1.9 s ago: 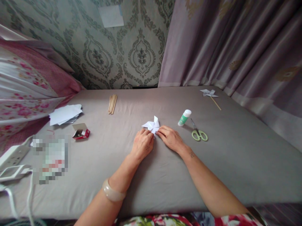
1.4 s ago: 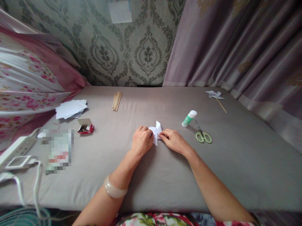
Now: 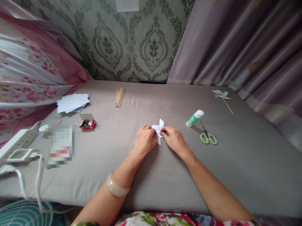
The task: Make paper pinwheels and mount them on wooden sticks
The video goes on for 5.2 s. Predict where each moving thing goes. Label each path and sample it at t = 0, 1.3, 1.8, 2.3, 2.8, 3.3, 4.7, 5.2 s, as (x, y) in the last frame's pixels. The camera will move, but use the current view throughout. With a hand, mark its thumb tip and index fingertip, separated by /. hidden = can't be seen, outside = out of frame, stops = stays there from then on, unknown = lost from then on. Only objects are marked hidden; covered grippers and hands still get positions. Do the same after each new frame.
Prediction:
left hand: (155, 134)/(155, 136) (155, 133)/(155, 136) (155, 133)/(155, 136) (143, 121)/(144, 123) (143, 121)/(144, 123) (140, 121)/(142, 121) (76, 129)/(81, 128) (85, 125)/(90, 124)
right hand: (161, 133)/(160, 133) (161, 133)/(158, 133) (161, 134)/(158, 135) (164, 133)/(159, 135) (164, 134)/(159, 136) (172, 125)/(164, 125) (166, 138)/(172, 147) (166, 139)/(173, 148)

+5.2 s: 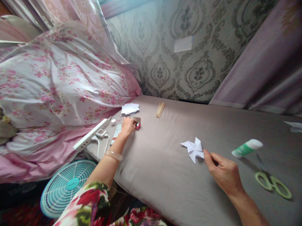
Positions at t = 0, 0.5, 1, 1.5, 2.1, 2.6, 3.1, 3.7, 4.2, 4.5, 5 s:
small metal thumbtack: hidden hidden hidden hidden hidden (184, 140) (194, 151) (216, 145) (214, 156) (209, 160) (200, 157)
left hand: (135, 124)/(137, 124) (136, 125)/(138, 125) (137, 124)/(136, 123) (137, 124)/(137, 123) (136, 119)/(136, 120) (182, 141)/(182, 141) (195, 152)/(193, 152) (188, 141)/(189, 141) (194, 143)/(192, 142) (193, 142)/(192, 142) (192, 146)/(191, 144)
right hand: (204, 154)/(212, 168) (203, 154)/(212, 168) (202, 151)/(206, 163) (200, 153)/(204, 164) (203, 155)/(209, 166) (198, 153)/(194, 151) (200, 154)/(192, 152) (216, 146)/(214, 146) (216, 157)/(212, 158) (211, 161)/(208, 163) (202, 158)/(200, 159)

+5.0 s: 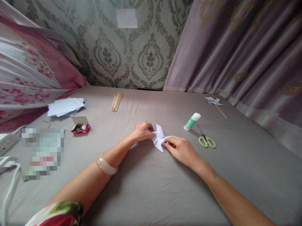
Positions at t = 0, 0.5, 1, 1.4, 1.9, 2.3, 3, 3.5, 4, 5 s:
white paper pinwheel: (159, 137) (159, 127) (147, 126) (146, 126) (148, 126) (147, 125) (147, 125) (147, 125) (148, 124) (142, 121)
small metal thumbtack: (162, 143) (165, 129) (152, 129) (152, 130) hidden hidden hidden hidden hidden (146, 124)
left hand: (155, 135)/(153, 133) (159, 125)/(153, 124) (150, 126)/(148, 126) (148, 126)/(146, 128) (148, 126)/(148, 128) (148, 127)/(148, 129) (148, 127)/(149, 130) (148, 127)/(149, 130) (149, 129)/(149, 132) (142, 123)/(142, 125)
right hand: (164, 144)/(162, 145) (167, 130)/(165, 133) (154, 128)/(155, 131) (154, 129)/(155, 133) (153, 129)/(156, 133) (153, 128)/(156, 132) (152, 127)/(155, 131) (152, 127)/(155, 131) (152, 126)/(155, 131) (148, 124)/(146, 127)

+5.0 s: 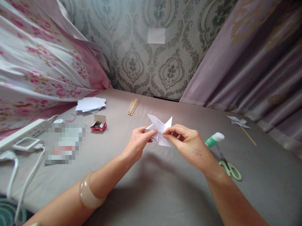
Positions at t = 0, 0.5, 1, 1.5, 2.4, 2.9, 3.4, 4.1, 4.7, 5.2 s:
left hand: (158, 132)/(157, 134) (157, 131)/(156, 135) (160, 132)/(158, 137) (161, 132)/(160, 137) (163, 134)/(162, 138) (163, 135)/(163, 138) (161, 136)/(162, 137) (163, 136)/(162, 138) (162, 136)/(161, 138) (161, 134)/(161, 137)

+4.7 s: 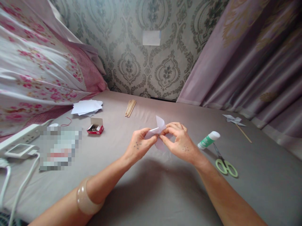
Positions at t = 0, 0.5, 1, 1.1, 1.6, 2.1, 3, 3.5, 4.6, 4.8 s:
left hand: (159, 137)/(158, 139) (159, 135)/(159, 138) (158, 136)/(159, 135) (158, 136)/(160, 134) (161, 137)/(160, 135) (160, 138)/(160, 136) (159, 134)/(158, 133) (162, 139)/(161, 137) (161, 141)/(161, 139) (157, 131)/(157, 131)
right hand: (161, 135)/(162, 139) (161, 134)/(162, 137) (161, 134)/(161, 137) (161, 134)/(162, 137) (161, 134)/(163, 137) (162, 135)/(162, 137) (167, 132)/(168, 118) (163, 137)/(163, 137) (161, 139)/(160, 137) (172, 123)/(172, 115)

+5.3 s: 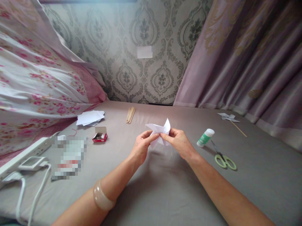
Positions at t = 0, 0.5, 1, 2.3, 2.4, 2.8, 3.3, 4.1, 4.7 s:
white paper pinwheel: (159, 132) (174, 142) (171, 148) (179, 143) (184, 140) (194, 135) (183, 140) (197, 99) (192, 112)
small metal thumbtack: (159, 134) (174, 142) (171, 149) (178, 145) (183, 142) hidden hidden hidden hidden
wooden stick: hidden hidden (131, 113) (159, 117) (167, 121) (185, 133) (182, 150) (169, 127) (169, 126)
left hand: (160, 135)/(159, 133) (151, 132)/(150, 134) (131, 120)/(132, 116) (156, 124)/(153, 126) (165, 132)/(161, 133) (176, 145)/(172, 147) (177, 135)/(175, 136) (173, 110)/(171, 111) (185, 112)/(184, 114)
right hand: (157, 134)/(158, 133) (176, 143)/(174, 142) (173, 149)/(169, 149) (180, 146)/(175, 142) (186, 143)/(181, 138) (194, 138)/(191, 134) (183, 144)/(179, 139) (195, 102)/(193, 102) (188, 112)/(186, 116)

